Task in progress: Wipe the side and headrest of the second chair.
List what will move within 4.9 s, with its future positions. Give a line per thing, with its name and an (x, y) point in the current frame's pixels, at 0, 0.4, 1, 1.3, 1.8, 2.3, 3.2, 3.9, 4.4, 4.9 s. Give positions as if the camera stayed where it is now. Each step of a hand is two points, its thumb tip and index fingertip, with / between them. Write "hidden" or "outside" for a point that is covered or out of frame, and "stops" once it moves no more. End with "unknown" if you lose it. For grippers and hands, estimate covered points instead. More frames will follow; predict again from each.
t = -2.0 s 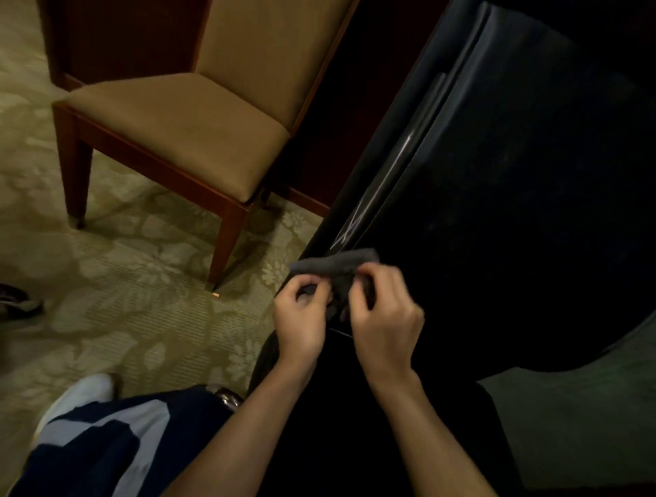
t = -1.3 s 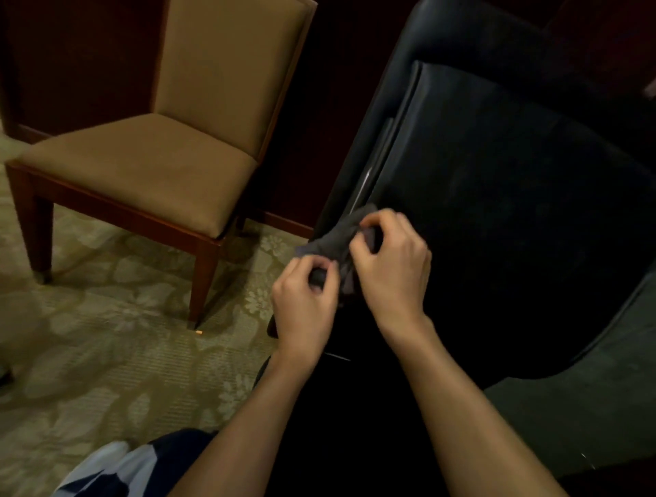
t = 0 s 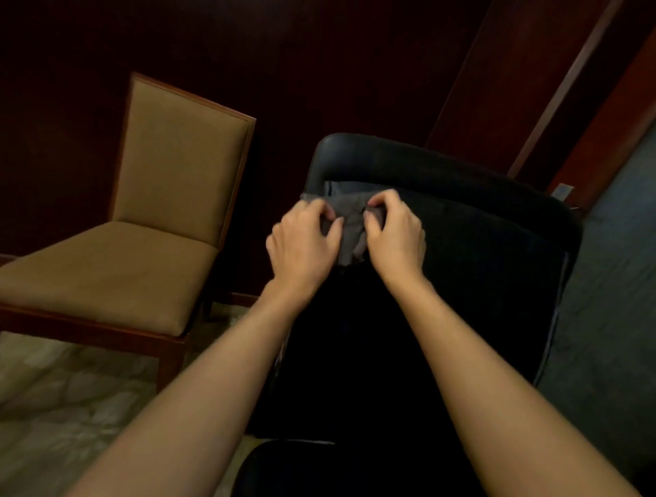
gray cleaning cloth: (350, 218) (357, 267) (328, 318) (350, 255) (322, 369) (312, 312) (314, 304) (306, 293) (283, 359) (311, 265)
left hand: (341, 218)/(330, 218) (340, 259)/(330, 255) (310, 314)/(305, 314) (336, 249)/(329, 250) (306, 359)/(301, 360) (305, 325)/(293, 313) (289, 308)/(291, 302) (291, 300)/(291, 287) (274, 365)/(279, 353) (292, 277)/(297, 260)
right hand: (369, 207)/(372, 203) (376, 267)/(379, 260) (350, 318)/(351, 304) (370, 252)/(372, 244) (340, 366)/(344, 351) (327, 311)/(337, 303) (338, 304)/(343, 296) (320, 285)/(328, 280) (289, 358)/(297, 356) (325, 267)/(329, 263)

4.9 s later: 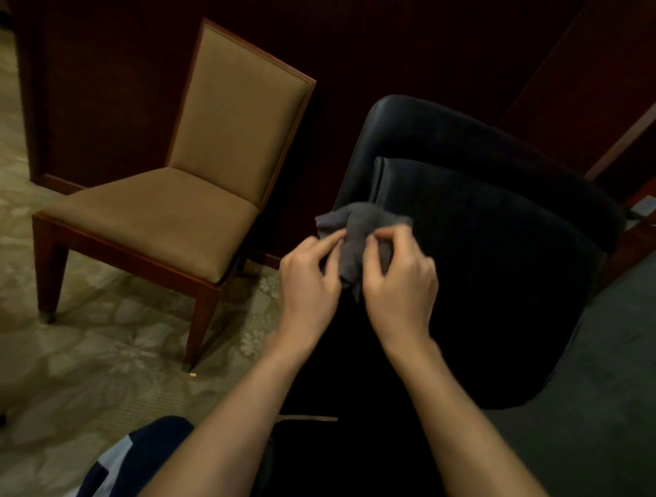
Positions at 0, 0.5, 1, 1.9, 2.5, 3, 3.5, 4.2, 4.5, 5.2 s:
gray cleaning cloth: (357, 238) (365, 217) (324, 311) (308, 332) (309, 328) (305, 335) (299, 358) (278, 394) (284, 393) (278, 396)
left hand: (336, 246)/(342, 230) (346, 225)/(351, 214) (305, 297)/(299, 279) (302, 313)/(296, 323) (277, 319)/(289, 300) (290, 342)/(296, 326) (288, 359)/(290, 344) (272, 389)/(274, 382) (278, 389)/(281, 384) (272, 389)/(274, 379)
right hand: (371, 242)/(376, 239) (384, 203)/(388, 194) (363, 307)/(356, 286) (323, 331)/(325, 318) (332, 323)/(333, 309) (313, 346)/(317, 325) (306, 357)/(304, 350) (282, 409)/(282, 402) (293, 406)/(291, 396) (284, 408)/(282, 395)

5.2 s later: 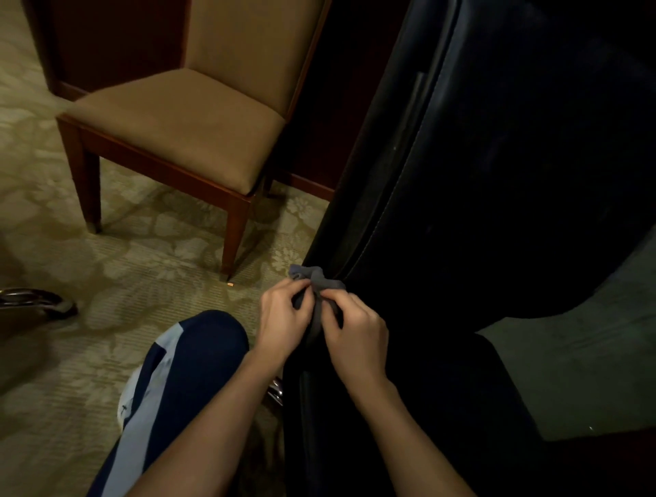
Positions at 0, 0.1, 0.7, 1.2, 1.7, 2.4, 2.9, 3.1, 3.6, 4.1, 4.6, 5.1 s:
gray cleaning cloth: (316, 293) (321, 291) (421, 145) (455, 59) (347, 265) (315, 286) (352, 224) (376, 224) (490, 250) (482, 257) (655, 261) outside
left hand: (309, 288)/(311, 280) (315, 284)/(317, 279) (402, 137)/(397, 141) (446, 51)/(433, 57) (337, 270)/(335, 262) (306, 292)/(313, 285) (340, 231)/(348, 216) (360, 223)/(365, 215) (462, 252)/(466, 234) (468, 252)/(464, 244) (643, 245)/(637, 237) outside
right hand: (323, 302)/(321, 291) (330, 295)/(326, 287) (442, 140)/(446, 126) (476, 43)/(484, 22) (359, 266)/(364, 264) (316, 300)/(319, 292) (367, 224)/(368, 222) (388, 240)/(390, 231) (502, 270)/(508, 257) (503, 261)/(511, 255) outside outside

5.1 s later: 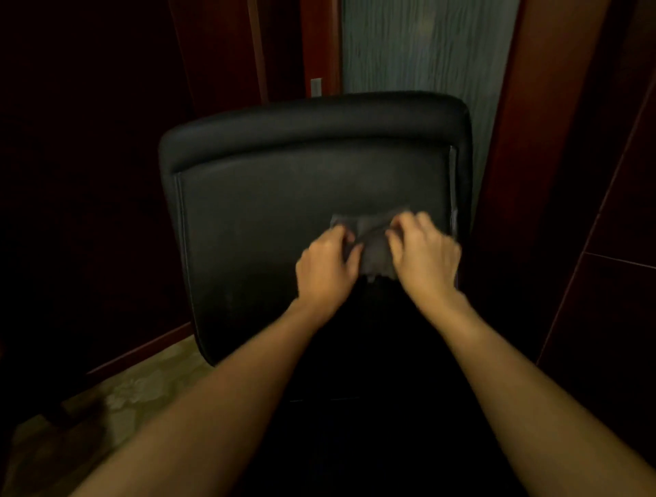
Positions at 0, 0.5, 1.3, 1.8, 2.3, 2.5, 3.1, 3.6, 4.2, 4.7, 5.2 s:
gray cleaning cloth: (373, 242) (396, 334) (279, 302) (255, 278) (371, 278) (455, 277) outside outside outside outside outside
left hand: (359, 244)/(350, 243) (381, 324)/(376, 320) (262, 302)/(255, 300) (238, 281)/(230, 281) (356, 272)/(350, 269) (439, 275)/(429, 270) outside outside outside outside outside
right hand: (392, 232)/(402, 224) (412, 327)/(422, 333) (298, 300)/(307, 295) (275, 276)/(280, 268) (395, 288)/(399, 279) (492, 277)/(501, 264) outside outside outside outside outside

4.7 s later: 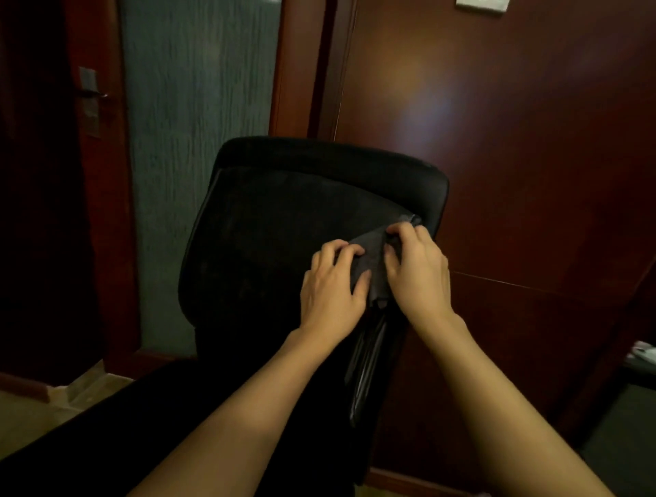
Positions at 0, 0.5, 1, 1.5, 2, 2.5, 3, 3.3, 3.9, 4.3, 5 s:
gray cleaning cloth: (373, 258) (375, 267) (372, 294) (357, 327) (347, 339) (347, 334) (343, 339) (336, 368) (326, 426) (318, 409) (333, 421)
left hand: (369, 270)/(362, 249) (366, 257)/(357, 250) (364, 310)/(360, 295) (349, 343)/(348, 331) (342, 354)/(339, 344) (339, 352)/(337, 339) (336, 356)/(336, 345) (326, 390)/(332, 381) (313, 440)/(322, 433) (309, 411)/(298, 384) (316, 409)/(316, 398)
right hand: (388, 244)/(390, 228) (385, 236)/(383, 220) (382, 289)/(386, 275) (365, 332)/(370, 318) (359, 340)/(362, 328) (359, 335)/(360, 319) (355, 336)/(356, 324) (345, 369)/(342, 364) (332, 435)/(333, 419) (341, 421)/(333, 402) (350, 425)/(350, 411)

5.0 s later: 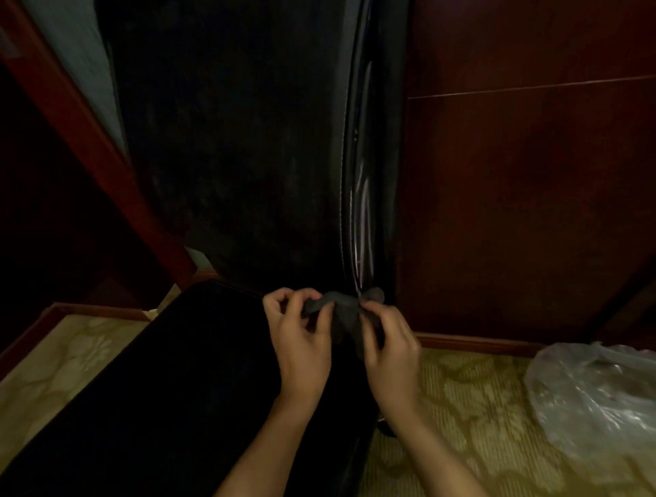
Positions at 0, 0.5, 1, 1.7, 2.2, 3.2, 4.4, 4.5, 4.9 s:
gray cleaning cloth: (345, 317) (368, 130) (353, 251) (355, 224) (358, 127) (366, 242) (336, 193) (338, 166) (331, 214)
left hand: (325, 307)/(321, 297) (337, 81)/(315, 84) (336, 230)/(329, 203) (340, 212)/(341, 198) (329, 116)/(332, 92) (342, 230)/(348, 219) (314, 192)/(318, 178) (314, 162)/(317, 149) (307, 206)/(314, 199)
right hand: (366, 318)/(363, 303) (414, 111)/(414, 88) (380, 247)/(380, 237) (376, 227)/(375, 222) (383, 134)/(382, 110) (390, 240)/(384, 230) (354, 190)/(355, 182) (360, 150)/(362, 142) (349, 209)/(353, 200)

